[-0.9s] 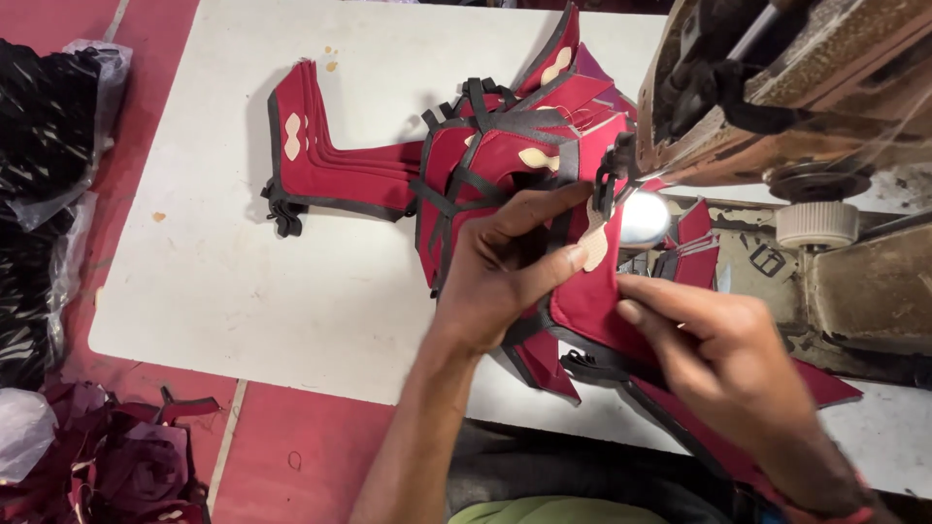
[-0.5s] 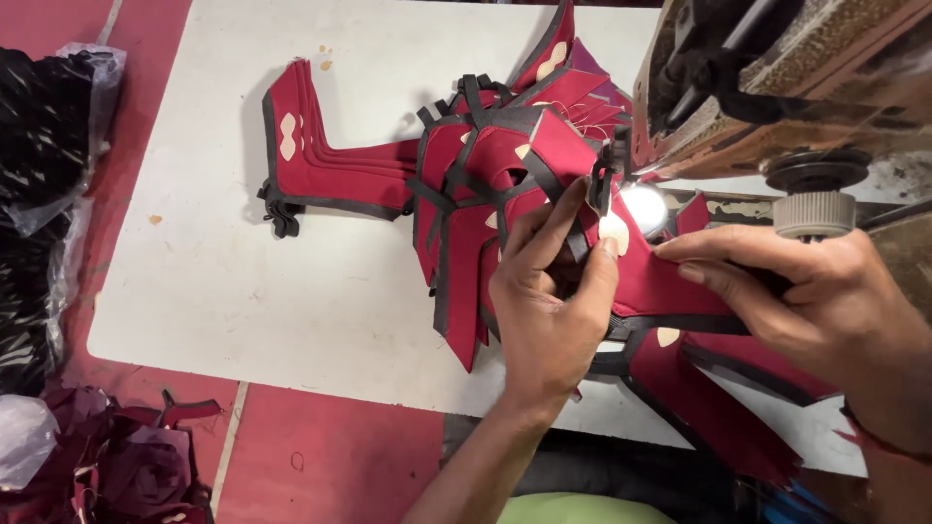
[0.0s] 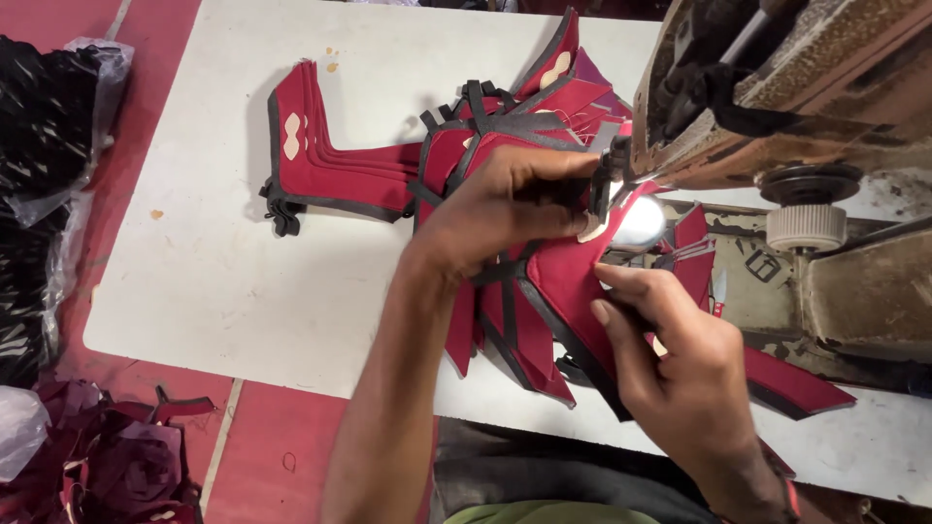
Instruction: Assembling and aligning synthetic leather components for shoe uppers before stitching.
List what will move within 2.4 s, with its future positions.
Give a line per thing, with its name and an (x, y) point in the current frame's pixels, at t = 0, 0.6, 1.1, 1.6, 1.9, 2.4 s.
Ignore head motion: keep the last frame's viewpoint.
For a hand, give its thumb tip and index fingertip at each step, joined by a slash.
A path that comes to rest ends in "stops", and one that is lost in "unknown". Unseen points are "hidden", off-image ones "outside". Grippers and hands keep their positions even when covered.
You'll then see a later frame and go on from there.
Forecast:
red shoe upper with black trim and cream patch: (571, 265) (610, 233) (619, 226) (625, 212) (611, 230) (604, 234)
left hand: (581, 231)/(618, 161) (586, 226)/(573, 148) (587, 220)/(569, 143) (597, 212)/(612, 208) (577, 249)/(594, 232) (579, 248)/(588, 235)
right hand: (603, 319)/(600, 278) (713, 257)/(664, 234) unknown

